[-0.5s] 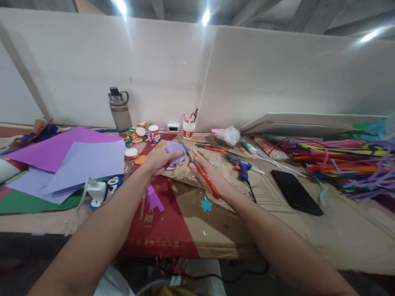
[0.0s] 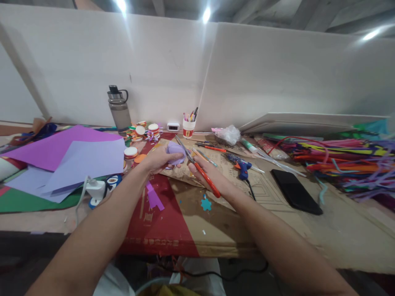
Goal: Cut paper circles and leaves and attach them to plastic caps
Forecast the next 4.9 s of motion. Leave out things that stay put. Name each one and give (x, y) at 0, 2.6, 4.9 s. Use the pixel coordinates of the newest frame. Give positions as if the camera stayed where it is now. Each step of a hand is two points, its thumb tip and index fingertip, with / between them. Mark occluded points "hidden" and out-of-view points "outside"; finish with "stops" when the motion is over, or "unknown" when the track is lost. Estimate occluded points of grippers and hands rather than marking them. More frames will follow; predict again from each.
left hand: (184, 155)/(183, 154) (187, 150)/(183, 149) (186, 147)/(182, 145)

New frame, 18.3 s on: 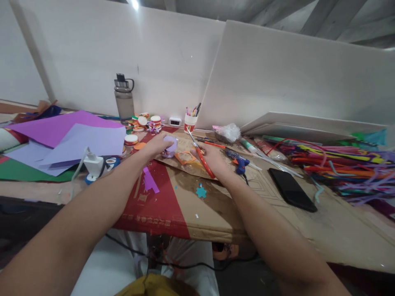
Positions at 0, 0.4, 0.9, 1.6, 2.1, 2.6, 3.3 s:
red and yellow handled scissors: (200, 154) (207, 154) (213, 158) stops
lavender paper circle: (171, 145) (170, 152) (171, 155) (172, 140) (190, 150) (196, 146) (213, 142)
left hand: (172, 145)/(171, 141) (169, 150)/(167, 146) (171, 156)/(168, 152) (175, 139)/(172, 137) (189, 153)/(192, 144) (189, 144)/(186, 139) (183, 148)/(183, 142)
right hand: (191, 152)/(195, 152) (206, 157)/(207, 155) (184, 165)/(182, 164) (177, 202)/(171, 202) (187, 154)/(187, 141) (199, 147)/(196, 140) (217, 141)/(216, 136)

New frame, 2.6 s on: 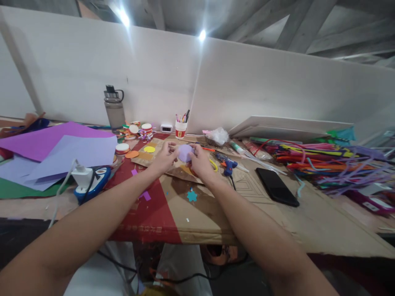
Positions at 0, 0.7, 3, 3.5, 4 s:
lavender paper circle: (185, 153) (203, 147) (194, 151) stops
white-topped cap with red and orange trim: (122, 149) (122, 149) (120, 148) (127, 144) (166, 158)
right hand: (188, 153)/(186, 146) (207, 146)/(206, 141) (120, 155)/(121, 141) (129, 150)/(129, 136) (166, 165)/(164, 151)

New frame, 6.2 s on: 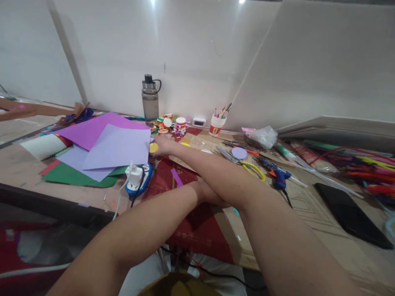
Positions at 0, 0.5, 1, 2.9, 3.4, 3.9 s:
yellow-topped cap: (153, 148) (187, 143) (187, 158) stops
right hand: (154, 156)/(151, 138) (187, 150)/(184, 131) (203, 163)/(195, 142) (150, 158)/(144, 156) (137, 168)/(139, 163) (177, 142)/(175, 133)

